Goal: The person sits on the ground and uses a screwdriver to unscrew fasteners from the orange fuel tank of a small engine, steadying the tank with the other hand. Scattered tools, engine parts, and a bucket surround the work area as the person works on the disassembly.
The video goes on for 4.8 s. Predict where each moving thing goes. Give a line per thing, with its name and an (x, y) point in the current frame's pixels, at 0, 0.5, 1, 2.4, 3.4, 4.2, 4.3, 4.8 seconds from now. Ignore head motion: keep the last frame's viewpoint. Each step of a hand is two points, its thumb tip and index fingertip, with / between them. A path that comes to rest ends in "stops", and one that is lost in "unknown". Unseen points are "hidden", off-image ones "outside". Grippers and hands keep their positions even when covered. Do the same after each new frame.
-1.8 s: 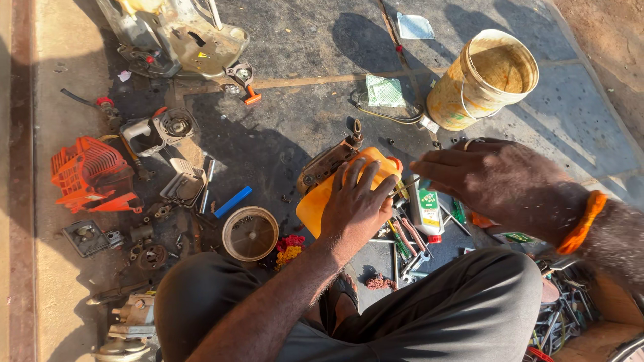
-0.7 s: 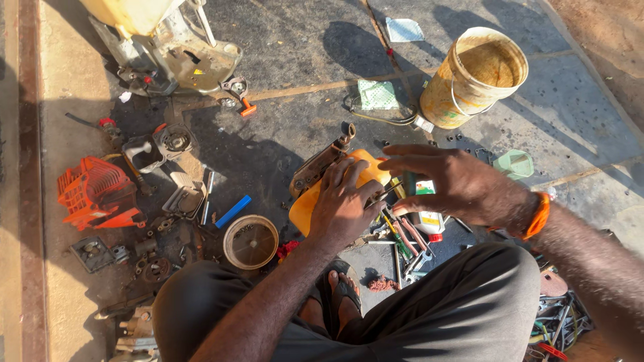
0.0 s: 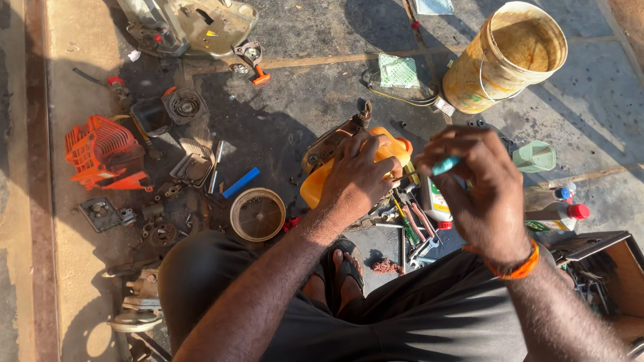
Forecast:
small engine with orange fuel tank: (350, 171) (350, 167) (347, 167) (348, 166) (352, 165) (354, 164) (353, 164) (364, 162)
teal-handled screwdriver: (443, 166) (403, 193) (387, 190) (382, 188) (374, 202) (374, 197) stops
left hand: (394, 183)/(395, 173) (388, 180)/(395, 165) (389, 177)/(392, 165) (397, 177)/(397, 167) (392, 177)/(390, 161) (385, 171)/(390, 150) (380, 170)/(388, 145) (367, 171)/(349, 116)
right hand: (428, 173)/(432, 152) (390, 195)/(389, 180) (365, 204)/(363, 174) (386, 211)/(375, 168) (384, 213)/(387, 186) (390, 200)/(369, 196) (378, 195)/(364, 194) (333, 183)/(351, 194)

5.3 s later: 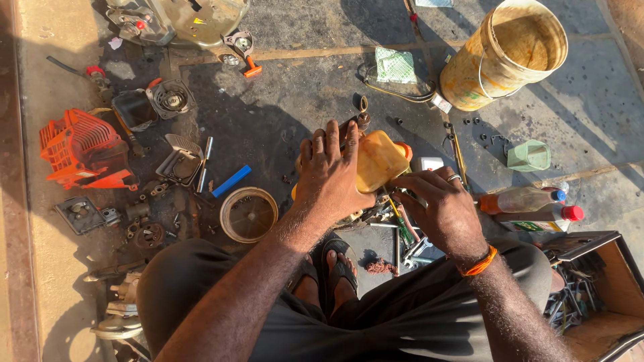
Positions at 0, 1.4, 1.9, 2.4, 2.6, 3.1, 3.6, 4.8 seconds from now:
small engine with orange fuel tank: (352, 171) (352, 170) (354, 169) (363, 166) (366, 162) (362, 155) (361, 159) (348, 172)
teal-handled screwdriver: hidden (483, 185) (482, 185) (456, 175) (446, 201) (435, 207) (441, 199) (479, 174)
small dark screw: hidden hidden hidden (409, 189) (406, 191) (404, 203) (416, 193) hidden
left hand: (370, 197)/(348, 121) (367, 198)/(352, 122) (370, 197)/(351, 120) (375, 199)/(353, 121) (379, 196)/(356, 116) (400, 197)/(355, 117) (404, 181)/(357, 118) (401, 196)/(353, 120)
right hand: (393, 197)/(394, 183) (402, 199)/(395, 177) (399, 190)/(398, 175) (418, 199)/(421, 185) (415, 201)/(420, 190) (408, 209)/(407, 201) (417, 202)/(419, 189) (400, 191)/(400, 176)

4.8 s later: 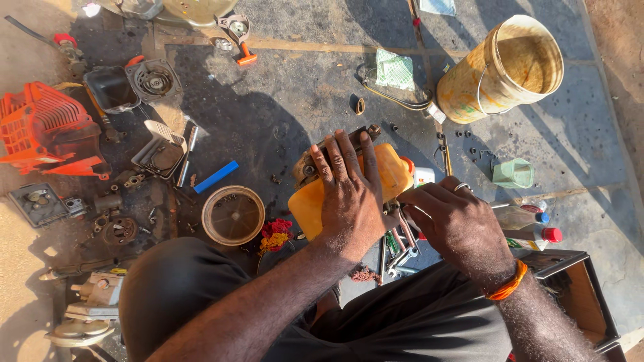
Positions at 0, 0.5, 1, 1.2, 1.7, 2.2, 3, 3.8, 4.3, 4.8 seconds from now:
teal-handled screwdriver: (488, 207) (486, 208) (490, 214) (493, 217) (485, 216) (477, 210) (464, 177) (430, 183) (438, 194) (447, 214)
left hand: (401, 217)/(360, 134) (394, 214)/(360, 133) (393, 212)/(361, 132) (374, 201)/(361, 132) (370, 199)/(360, 134) (394, 215)/(362, 135) (407, 201)/(408, 189) (410, 207)/(406, 191) (407, 209)/(404, 196) (402, 208)/(403, 194)
right hand: (404, 215)/(405, 199) (398, 211)/(403, 204) (391, 208)/(399, 201) (393, 210)/(401, 203) (404, 219)/(400, 199) (482, 158)/(462, 168) (525, 132)/(472, 133) (427, 188)/(426, 155) (439, 213)/(436, 170) (454, 254)/(432, 217)

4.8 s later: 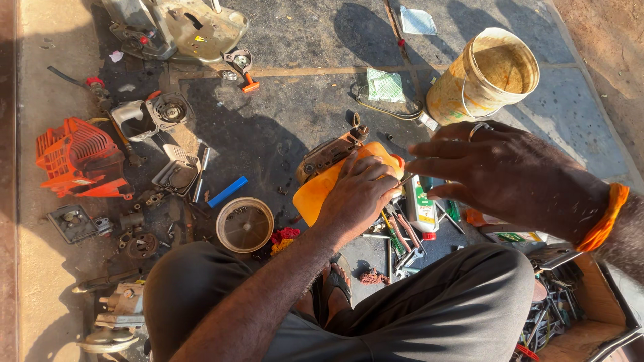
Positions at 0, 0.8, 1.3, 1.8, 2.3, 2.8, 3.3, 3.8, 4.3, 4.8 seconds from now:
teal-handled screwdriver: (421, 179) (412, 167) (410, 171) (409, 174) (412, 186) (416, 188) (413, 175) (420, 187) (412, 155) (416, 163)
left hand: (395, 197)/(395, 184) (394, 195)/(393, 184) (394, 195)/(390, 184) (390, 197)/(389, 188) (389, 196)/(386, 185) (389, 196)/(386, 185) (377, 184)/(386, 159) (372, 188)/(355, 127) (368, 205)/(333, 128) (368, 204)/(333, 129)
right hand: (431, 213)/(408, 181) (413, 161)/(407, 148) (422, 187)/(417, 162) (417, 191)/(397, 160) (449, 196)/(409, 192) (422, 200)/(376, 157) (405, 198)/(380, 145) (413, 210)/(391, 167) (394, 177)/(389, 133) (407, 160)/(398, 155)

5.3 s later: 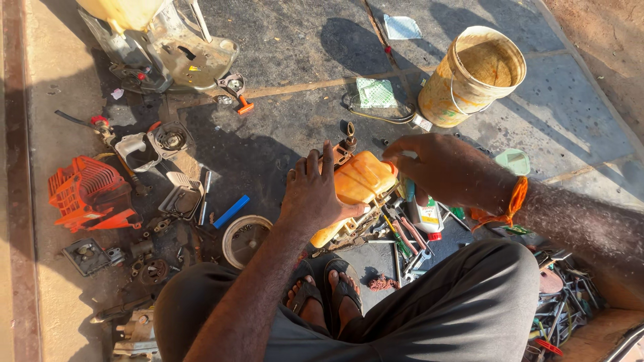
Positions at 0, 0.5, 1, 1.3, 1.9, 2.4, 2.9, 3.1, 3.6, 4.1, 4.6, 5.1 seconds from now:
teal-handled screwdriver: (408, 181) (404, 160) (404, 159) (405, 181) (409, 191) (405, 183) (407, 192) (400, 163) (398, 168) (400, 162) (396, 179) (399, 189)
right hand: (392, 165)/(386, 162) (391, 164)/(384, 152) (388, 170)/(386, 147) (409, 209)/(384, 169) (396, 211)/(372, 163) (408, 204)/(377, 170) (410, 212)/(376, 162) (397, 183)/(393, 153) (399, 186)/(392, 160) (397, 177)/(388, 154) (391, 190)/(379, 155) (402, 202)/(380, 158)

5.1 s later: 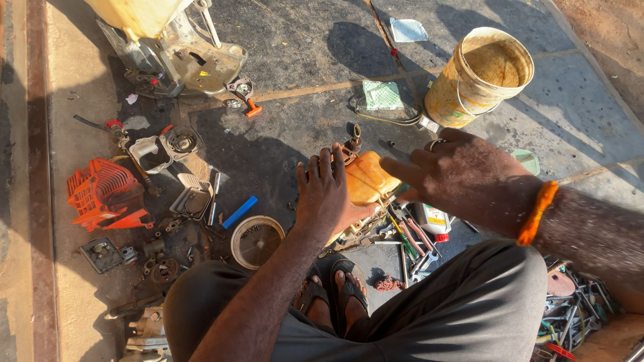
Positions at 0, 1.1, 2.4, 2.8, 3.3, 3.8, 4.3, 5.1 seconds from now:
teal-handled screwdriver: (402, 187) (413, 187) (393, 166) (395, 173) (400, 183) (394, 197) (376, 212) (366, 214)
left hand: (376, 209)/(333, 146) (375, 209)/(334, 145) (378, 205)/(333, 149) (378, 203)/(334, 151) (373, 205)/(338, 155) (370, 208)/(337, 160) stops
right hand: (405, 200)/(384, 157) (424, 211)/(390, 169) (369, 168)/(382, 153) (371, 173)/(382, 132) (396, 198)/(393, 170) (387, 213)/(385, 189) (379, 229)/(367, 203) (378, 228)/(362, 194)

